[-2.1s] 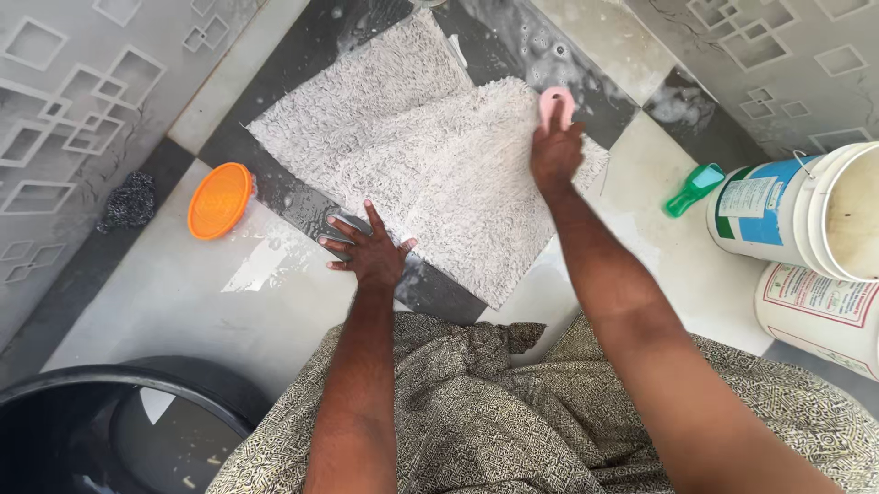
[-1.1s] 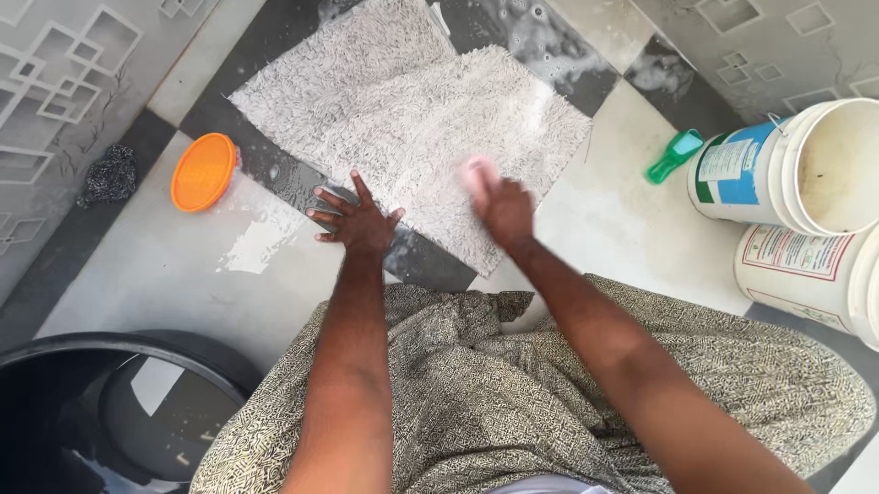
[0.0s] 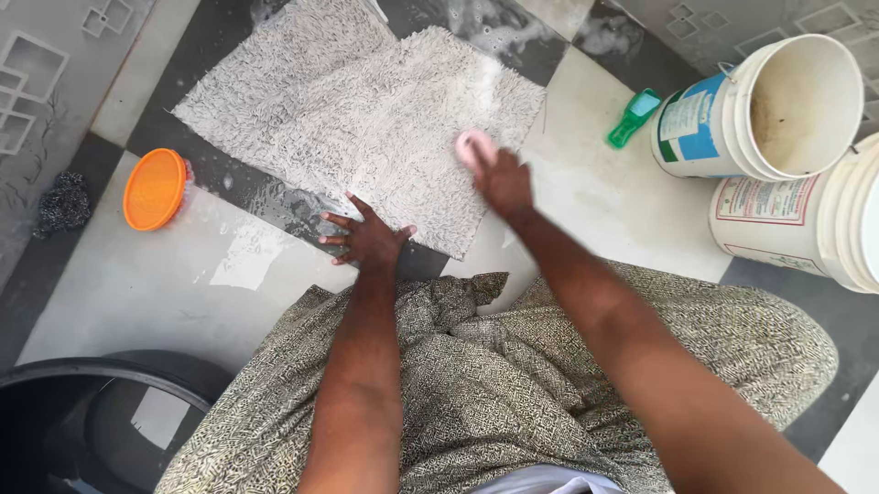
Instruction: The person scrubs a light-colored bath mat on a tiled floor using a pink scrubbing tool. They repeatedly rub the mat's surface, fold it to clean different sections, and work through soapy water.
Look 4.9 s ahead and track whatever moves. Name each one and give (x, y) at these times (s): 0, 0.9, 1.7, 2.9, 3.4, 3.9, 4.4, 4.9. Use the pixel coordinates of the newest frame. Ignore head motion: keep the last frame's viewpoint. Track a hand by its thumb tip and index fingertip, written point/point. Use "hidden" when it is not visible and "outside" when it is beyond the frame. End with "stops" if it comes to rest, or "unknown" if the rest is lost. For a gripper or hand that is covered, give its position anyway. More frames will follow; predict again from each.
pink scrubbing brush: (475, 151) (445, 173) (481, 95) (457, 131) (439, 178) (444, 177) (466, 141) (460, 160)
right hand: (475, 178)/(472, 144) (458, 189)/(442, 165) (469, 113)/(479, 91) (473, 145)/(473, 109) (450, 195)/(443, 165) (454, 197)/(442, 174) (473, 162)/(466, 133) (465, 182)/(461, 150)

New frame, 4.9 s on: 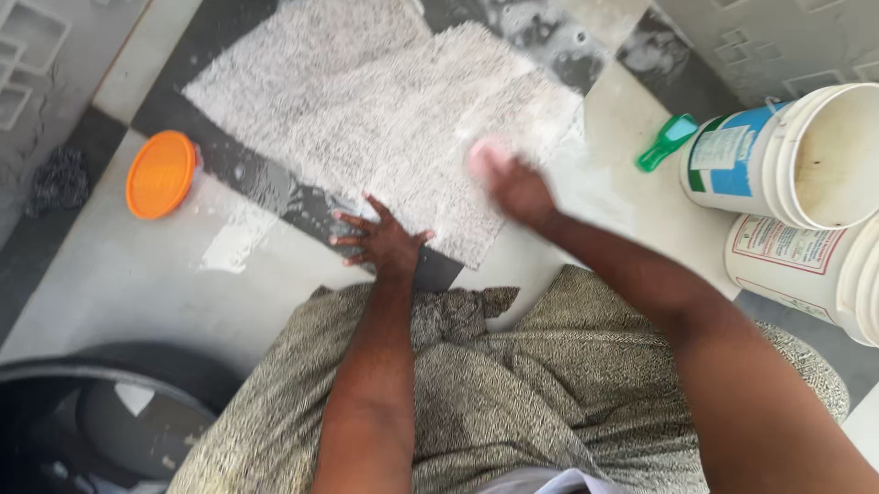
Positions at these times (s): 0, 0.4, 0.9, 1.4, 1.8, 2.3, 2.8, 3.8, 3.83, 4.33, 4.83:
pink scrubbing brush: (489, 159) (476, 191) (504, 158) (492, 170) (485, 169) (447, 204) (438, 189) (462, 144) (470, 138) (486, 116) (505, 109)
right hand: (492, 183)/(492, 149) (480, 219)/(477, 184) (495, 192)/(500, 157) (484, 200)/(488, 163) (491, 194)/(483, 164) (454, 213)/(448, 203) (451, 208)/(437, 182) (468, 167)/(469, 133) (476, 160)/(476, 127) (484, 141)/(497, 110) (528, 112)/(509, 93)

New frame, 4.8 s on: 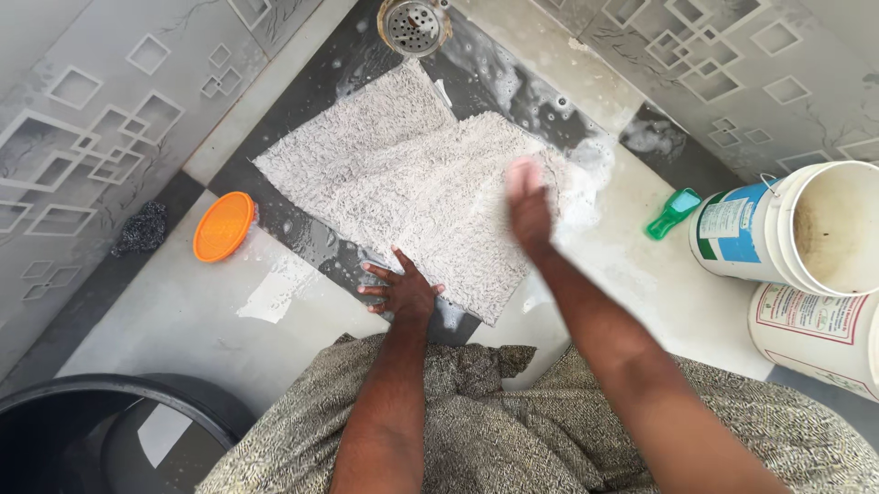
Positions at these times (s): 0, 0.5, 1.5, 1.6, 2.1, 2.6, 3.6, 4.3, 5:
pink scrubbing brush: (523, 181) (478, 225) (545, 166) (532, 162) (450, 210) (483, 203) (579, 201) (533, 177) (597, 171)
left hand: (445, 283)/(393, 246) (447, 284)/(394, 246) (450, 286)/(398, 247) (450, 286)/(398, 247) (451, 284)/(398, 245) (453, 288)/(400, 249) (456, 282)/(403, 241) (418, 247)/(376, 210) (416, 239)/(387, 206)
right hand: (544, 185)/(527, 168) (487, 245)/(480, 216) (535, 183)/(549, 155) (534, 183)/(540, 155) (464, 222)/(470, 205) (480, 217)/(489, 191) (554, 215)/(584, 191) (515, 189)/(537, 160) (560, 182)/(582, 155)

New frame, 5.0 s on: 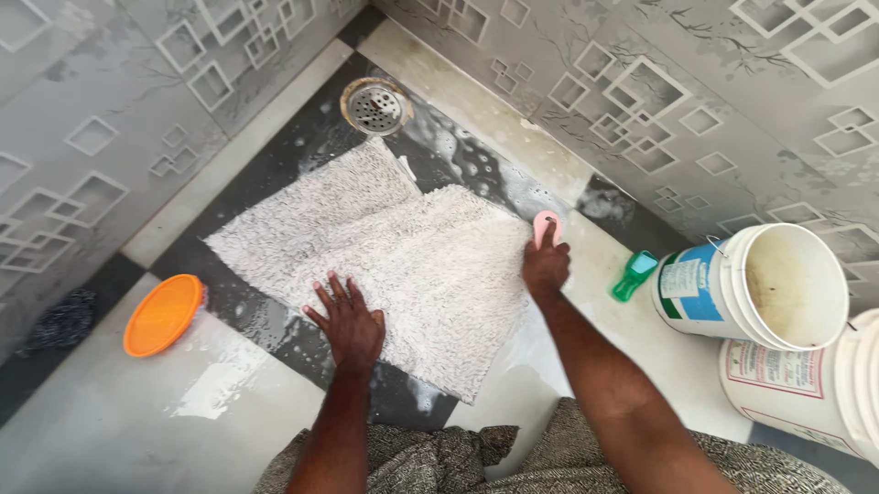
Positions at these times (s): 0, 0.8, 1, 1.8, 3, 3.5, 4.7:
pink scrubbing brush: (547, 229) (466, 275) (505, 259) (409, 351) (385, 276) (381, 272) (372, 299)
left hand: (378, 309)/(346, 279) (383, 300)/(347, 273) (383, 301)/(346, 275) (377, 312)/(342, 282) (380, 306)/(348, 277) (381, 305)/(351, 276) (354, 310)/(343, 288)
right hand: (514, 241)/(532, 215) (477, 282)/(480, 262) (500, 286)/(508, 259) (411, 374)/(414, 337) (399, 282)/(399, 269) (399, 277)/(399, 257) (379, 313)/(376, 285)

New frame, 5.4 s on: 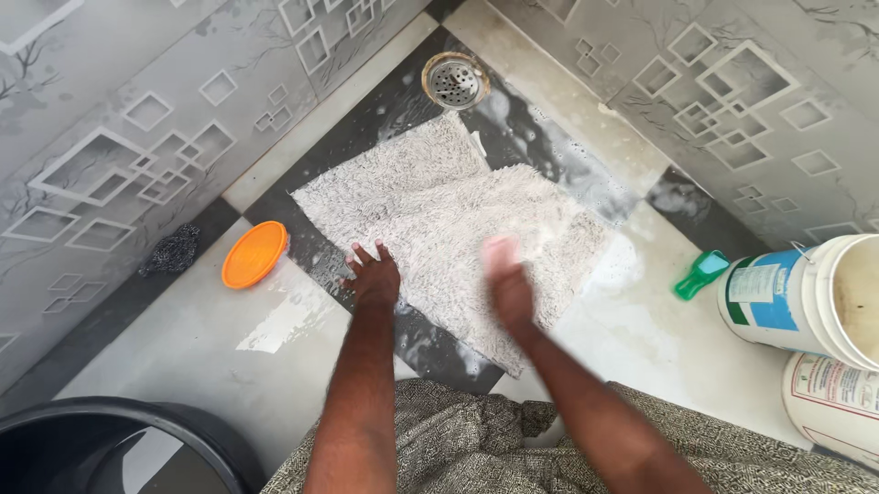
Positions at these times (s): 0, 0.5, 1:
pink scrubbing brush: (500, 257) (562, 224) (528, 213)
left hand: (396, 269)/(376, 239) (424, 284)/(378, 229) (420, 281)/(376, 227)
right hand: (483, 284)/(489, 255) (543, 239)/(555, 211) (529, 224)/(538, 211)

